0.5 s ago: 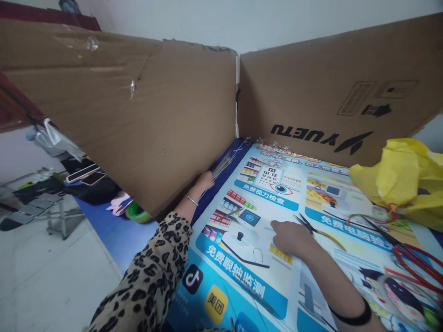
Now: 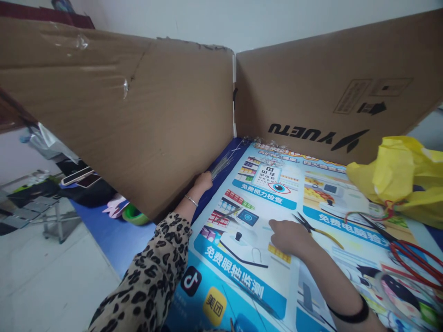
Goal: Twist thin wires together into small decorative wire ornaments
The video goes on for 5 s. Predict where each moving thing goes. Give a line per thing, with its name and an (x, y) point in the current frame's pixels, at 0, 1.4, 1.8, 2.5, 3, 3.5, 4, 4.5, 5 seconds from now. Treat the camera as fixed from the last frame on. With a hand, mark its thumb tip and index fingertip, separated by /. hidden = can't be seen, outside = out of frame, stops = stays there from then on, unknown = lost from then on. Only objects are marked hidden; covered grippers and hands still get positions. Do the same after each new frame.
bundle of thin silver wires: (217, 169) (213, 159) (206, 143) (198, 135) (189, 127) (199, 152) (200, 157) (173, 99) (195, 134)
left hand: (209, 183)/(210, 179) (209, 175)/(208, 170) (205, 163)/(205, 159) unknown
right hand: (277, 236)/(273, 231) (276, 233)/(274, 231) (274, 232)/(274, 231) (272, 231)/(273, 231) (273, 229)/(273, 231) stops

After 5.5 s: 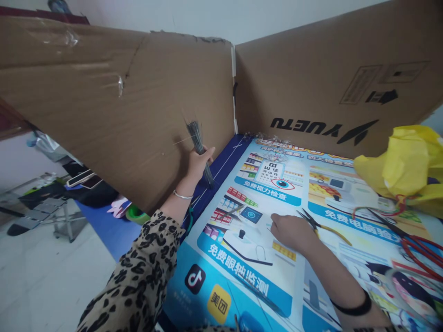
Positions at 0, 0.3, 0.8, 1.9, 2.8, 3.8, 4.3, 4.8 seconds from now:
bundle of thin silver wires: (201, 151) (202, 154) (211, 157) (218, 157) (224, 157) (220, 154) (217, 153) (203, 139)
left hand: (213, 149)/(208, 153) (217, 163)/(213, 167) (217, 168)/(217, 171) (217, 168)/(219, 169) (220, 170)/(222, 172) unknown
right hand: (275, 223)/(276, 226) (275, 223)/(277, 226) (262, 208)/(259, 203) (220, 133)/(221, 138) (224, 118)/(225, 128) (217, 145)/(216, 147) (215, 128)/(220, 134) (194, 143)/(200, 132)

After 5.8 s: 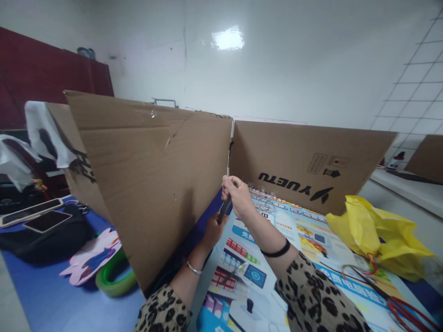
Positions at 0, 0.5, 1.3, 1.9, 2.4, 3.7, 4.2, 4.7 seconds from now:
bundle of thin silver wires: (225, 205) (223, 206) (223, 197) (223, 197) (223, 197) hidden (221, 197) (223, 196)
right hand: (225, 177)/(226, 185) (225, 173)/(227, 188) (225, 176)/(217, 171) (238, 180)/(238, 168) (264, 153)/(260, 155) (230, 187)/(228, 188) (230, 186)/(230, 188) (211, 204)/(217, 193)

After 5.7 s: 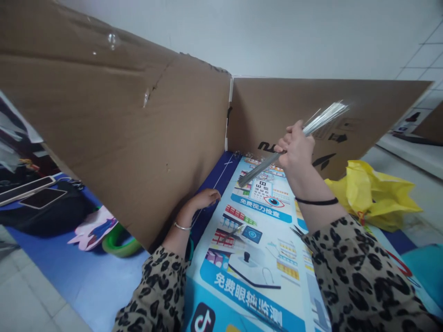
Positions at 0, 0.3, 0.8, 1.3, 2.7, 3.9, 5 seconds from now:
bundle of thin silver wires: (291, 146) (275, 157) (292, 163) (319, 167) (286, 201) (314, 185) (397, 187)
left hand: (221, 195)/(219, 200) (224, 185)/(226, 190) (234, 191)/(234, 198) (217, 195)/(214, 200) (255, 201)/(255, 208) (255, 208)/(252, 202) (197, 178)/(198, 182)
right hand: (304, 115)/(292, 131) (286, 127)/(277, 141) (306, 134)/(295, 147) (344, 144)/(333, 150) (307, 167)/(301, 169) (349, 156)/(338, 164) (420, 170)/(412, 173)

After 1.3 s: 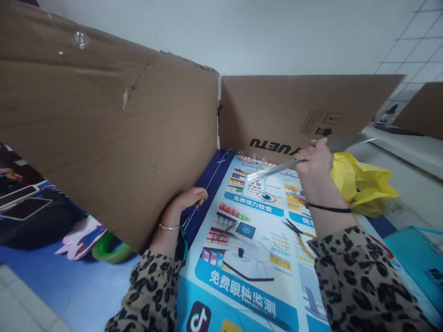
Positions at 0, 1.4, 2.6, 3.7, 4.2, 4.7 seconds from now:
bundle of thin silver wires: (305, 160) (274, 195) (301, 178) (376, 176) (237, 172) (218, 178)
single thin silver wire: hidden hidden hidden hidden (211, 121) (187, 128)
left hand: (209, 194)/(206, 199) (245, 198)/(245, 205) (246, 204)/(243, 199) (188, 178)/(189, 182) (161, 165)/(166, 168) (156, 162)/(161, 165)
right hand: (327, 137)/(317, 144) (294, 161)/(288, 163) (331, 149)/(321, 157) (394, 158)/(387, 162) (259, 153)/(255, 159) unknown

